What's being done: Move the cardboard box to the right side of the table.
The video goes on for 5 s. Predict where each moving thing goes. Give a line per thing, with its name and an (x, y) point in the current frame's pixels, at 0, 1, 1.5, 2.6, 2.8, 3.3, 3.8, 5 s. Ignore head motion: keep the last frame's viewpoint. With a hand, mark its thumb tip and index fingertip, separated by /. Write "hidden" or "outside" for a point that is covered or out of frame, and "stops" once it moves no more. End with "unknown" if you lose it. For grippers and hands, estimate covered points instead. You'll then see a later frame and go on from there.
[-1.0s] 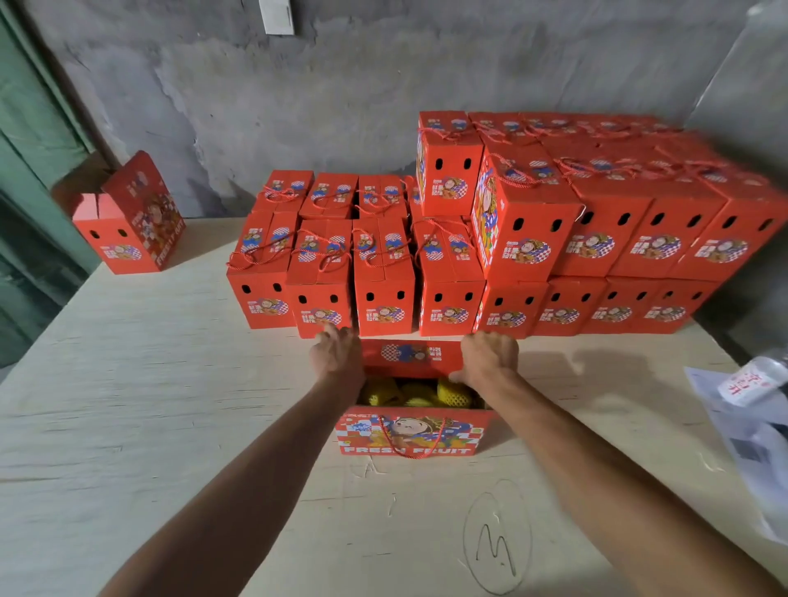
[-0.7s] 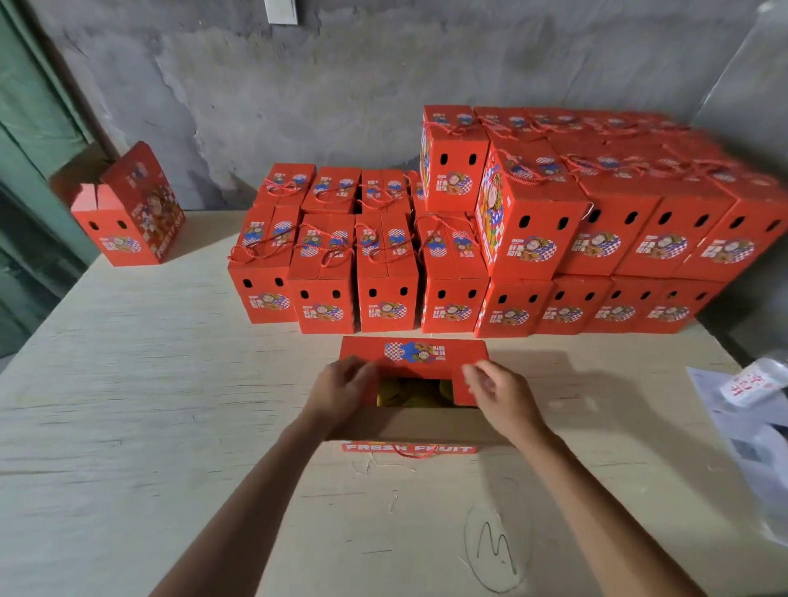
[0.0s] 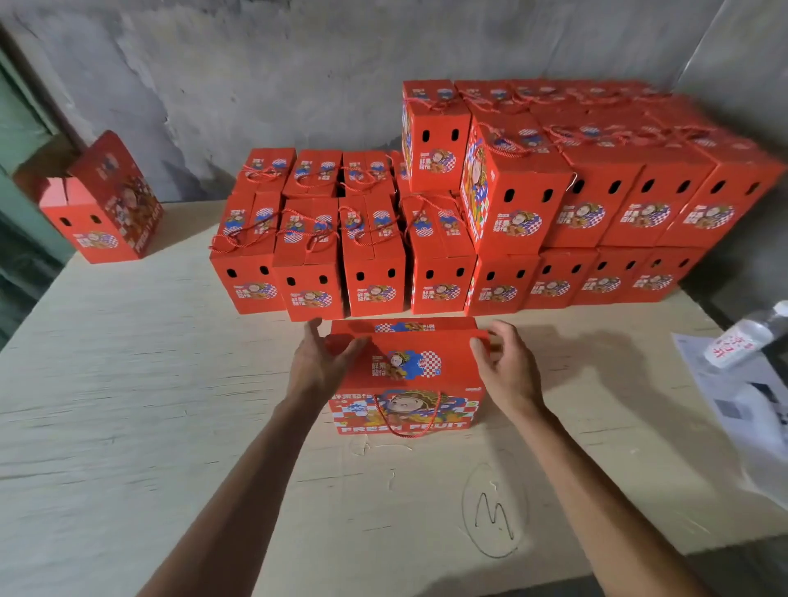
left hand: (363, 334)/(328, 323) (377, 337)/(373, 348) (382, 332)/(372, 312) (370, 326)/(348, 319) (367, 324)/(343, 325) (350, 323)/(350, 330) (332, 317)/(330, 345) (377, 344)/(346, 331)
right hand: (475, 339)/(485, 328) (438, 321)/(446, 337) (428, 323)/(437, 310) (424, 319)/(441, 340) (396, 336)/(409, 344) (341, 344)/(343, 344) (419, 342)/(443, 350) (468, 343)/(480, 350)

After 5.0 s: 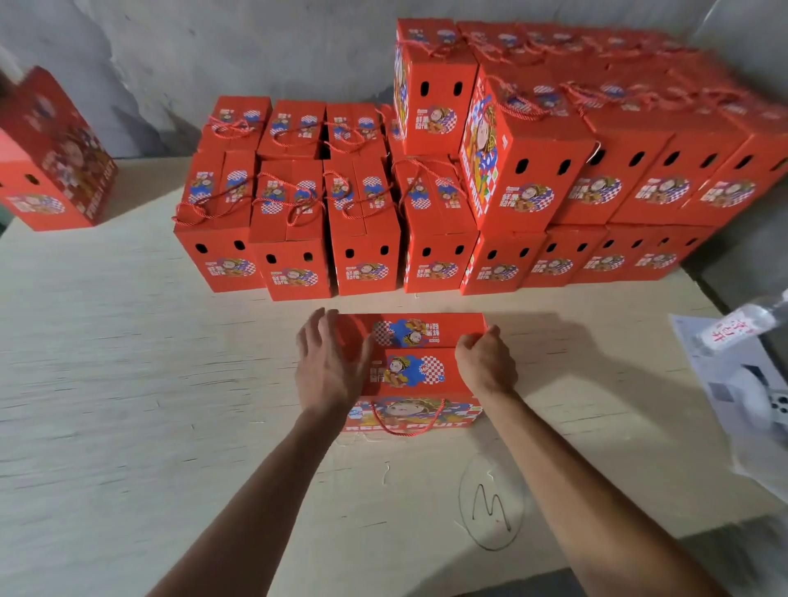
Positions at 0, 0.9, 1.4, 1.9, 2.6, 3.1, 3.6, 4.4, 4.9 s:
red cardboard fruit box: (410, 372) (406, 377) (402, 372) (400, 373) (406, 374) (378, 389) (355, 416) (362, 445) (398, 215)
left hand: (372, 337)/(336, 321) (445, 352)/(467, 314) unknown
right hand: (471, 333)/(482, 340) (480, 338)/(484, 342) (481, 337)/(486, 344) (484, 334)/(490, 348) (462, 327)/(493, 335) (415, 345)/(446, 382) (378, 372)/(379, 388) (313, 285)/(322, 347) outside/(377, 14)

